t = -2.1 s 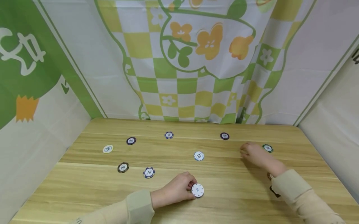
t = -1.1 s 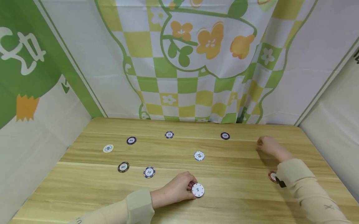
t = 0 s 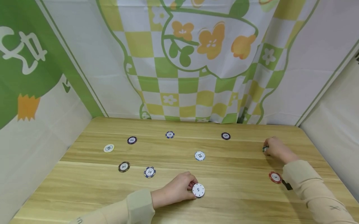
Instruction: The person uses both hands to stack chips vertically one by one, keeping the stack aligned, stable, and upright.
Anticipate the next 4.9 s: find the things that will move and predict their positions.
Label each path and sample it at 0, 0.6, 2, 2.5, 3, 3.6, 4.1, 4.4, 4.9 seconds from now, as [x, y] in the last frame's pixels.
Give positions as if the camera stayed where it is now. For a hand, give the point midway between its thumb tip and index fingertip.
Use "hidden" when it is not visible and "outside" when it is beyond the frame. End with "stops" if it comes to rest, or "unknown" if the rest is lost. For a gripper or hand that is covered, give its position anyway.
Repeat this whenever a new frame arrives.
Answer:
green 20 poker chip: [266, 149] [266, 153] [248, 163] [240, 166] [234, 168] [228, 171] [222, 173] [218, 176] [211, 178]
right hand: [257, 149] [258, 148] [242, 157] [235, 161] [230, 164] [224, 165] [218, 168] [214, 170] [208, 173]

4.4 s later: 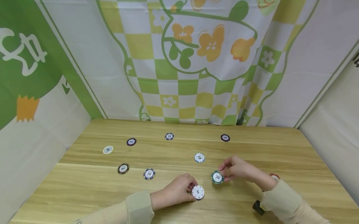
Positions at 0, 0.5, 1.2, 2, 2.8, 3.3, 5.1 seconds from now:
green 20 poker chip: [218, 177] [210, 180] [204, 186] [199, 191] stops
right hand: [214, 172] [207, 175] [201, 181] [197, 185] [195, 185] [196, 186] [234, 179]

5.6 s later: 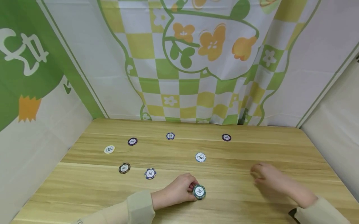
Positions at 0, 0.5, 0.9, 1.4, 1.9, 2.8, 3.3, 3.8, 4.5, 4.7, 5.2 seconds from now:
red 5 poker chip: [276, 179] [276, 178] [276, 178] [275, 179] [273, 180] [261, 184] [251, 186] [242, 188] [230, 187] [227, 187] [220, 186]
right hand: [245, 175] [255, 175] [262, 176] [265, 176] [264, 178] [253, 179] [244, 181] [236, 182] [225, 182] [222, 181] [215, 181]

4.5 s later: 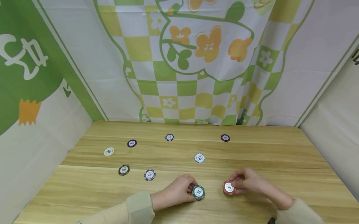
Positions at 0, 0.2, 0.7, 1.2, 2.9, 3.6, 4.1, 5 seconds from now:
red 5 poker chip: [229, 187] [225, 187] [218, 186] [209, 187] [199, 192] stops
right hand: [224, 182] [221, 181] [214, 181] [205, 182] [195, 186] [195, 174] [194, 164] [192, 161]

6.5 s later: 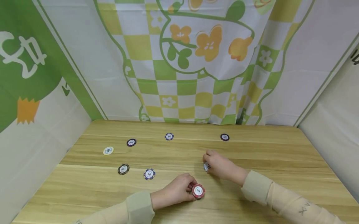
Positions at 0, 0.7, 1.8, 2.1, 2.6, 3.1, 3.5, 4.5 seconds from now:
light blue 10 poker chip: [206, 167] [212, 169] [212, 181] [209, 183] [204, 186] [201, 188] [199, 189] [198, 190]
right hand: [201, 166] [205, 165] [206, 175] [204, 177] [199, 181] [197, 182] [196, 183] [195, 179]

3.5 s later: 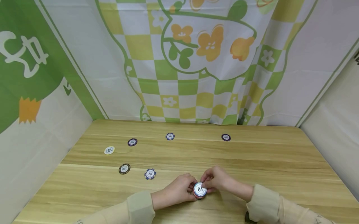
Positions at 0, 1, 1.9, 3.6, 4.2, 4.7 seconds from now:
right hand: [197, 183] [196, 179] [205, 162] [216, 138] [217, 136] [218, 141]

